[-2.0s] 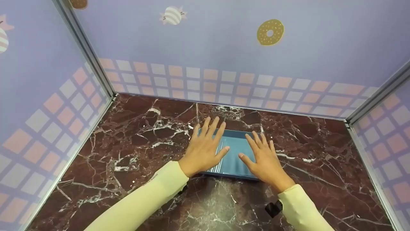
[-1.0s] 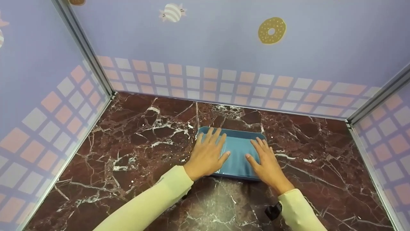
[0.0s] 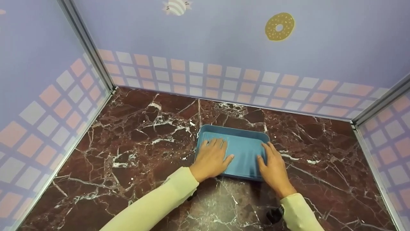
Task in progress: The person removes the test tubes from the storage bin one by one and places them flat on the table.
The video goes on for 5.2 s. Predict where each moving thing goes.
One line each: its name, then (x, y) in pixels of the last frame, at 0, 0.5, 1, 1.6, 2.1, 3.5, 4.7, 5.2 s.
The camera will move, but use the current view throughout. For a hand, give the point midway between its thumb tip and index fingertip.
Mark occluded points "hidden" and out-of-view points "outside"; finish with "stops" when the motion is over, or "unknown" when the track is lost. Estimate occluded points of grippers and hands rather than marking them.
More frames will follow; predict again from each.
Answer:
left hand: (228, 146) (227, 149) (225, 152) (223, 154) (222, 154) (221, 155) (218, 154) (217, 152)

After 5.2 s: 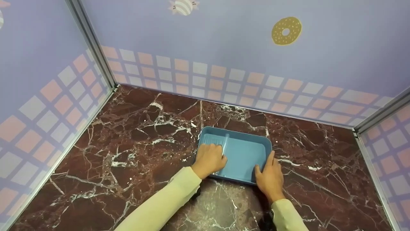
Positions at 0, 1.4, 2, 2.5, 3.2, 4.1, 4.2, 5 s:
clear test tube: (223, 154) (216, 150) (214, 150) (212, 148) (208, 147) (202, 148) (202, 148) (197, 147)
left hand: (218, 155) (212, 148) (210, 148) (208, 146) (204, 145) (198, 146) (198, 145) (193, 145)

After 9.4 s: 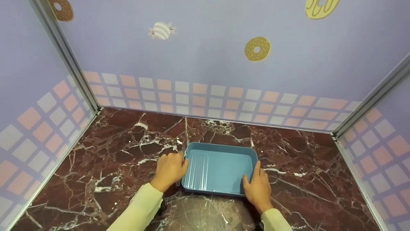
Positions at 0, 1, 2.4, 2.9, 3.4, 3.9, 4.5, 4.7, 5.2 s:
left hand: (183, 160) (192, 161) (202, 166) (203, 167) (204, 169) (203, 170) stops

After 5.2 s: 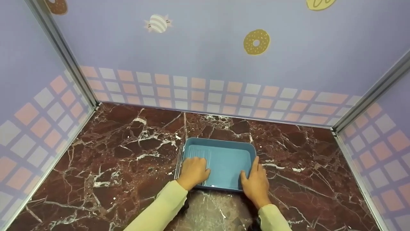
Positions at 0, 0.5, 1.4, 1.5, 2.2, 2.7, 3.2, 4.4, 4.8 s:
clear test tube: (208, 167) (207, 167) (211, 164) (212, 163) (203, 158) (192, 156) (189, 156) (186, 157) (186, 158)
left hand: (202, 168) (204, 168) (206, 165) (206, 166) (199, 160) (188, 157) (185, 156) (182, 157) (182, 159)

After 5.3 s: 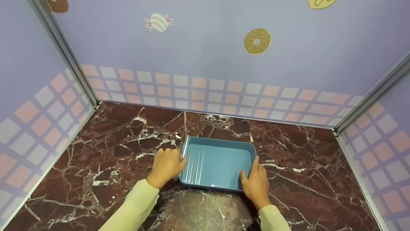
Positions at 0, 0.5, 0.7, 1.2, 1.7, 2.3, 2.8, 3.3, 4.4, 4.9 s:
clear test tube: (183, 157) (180, 157) (180, 157) (179, 157) (179, 158) (177, 158) (174, 160) stops
left hand: (179, 158) (177, 158) (177, 159) (176, 159) (175, 159) (172, 160) stops

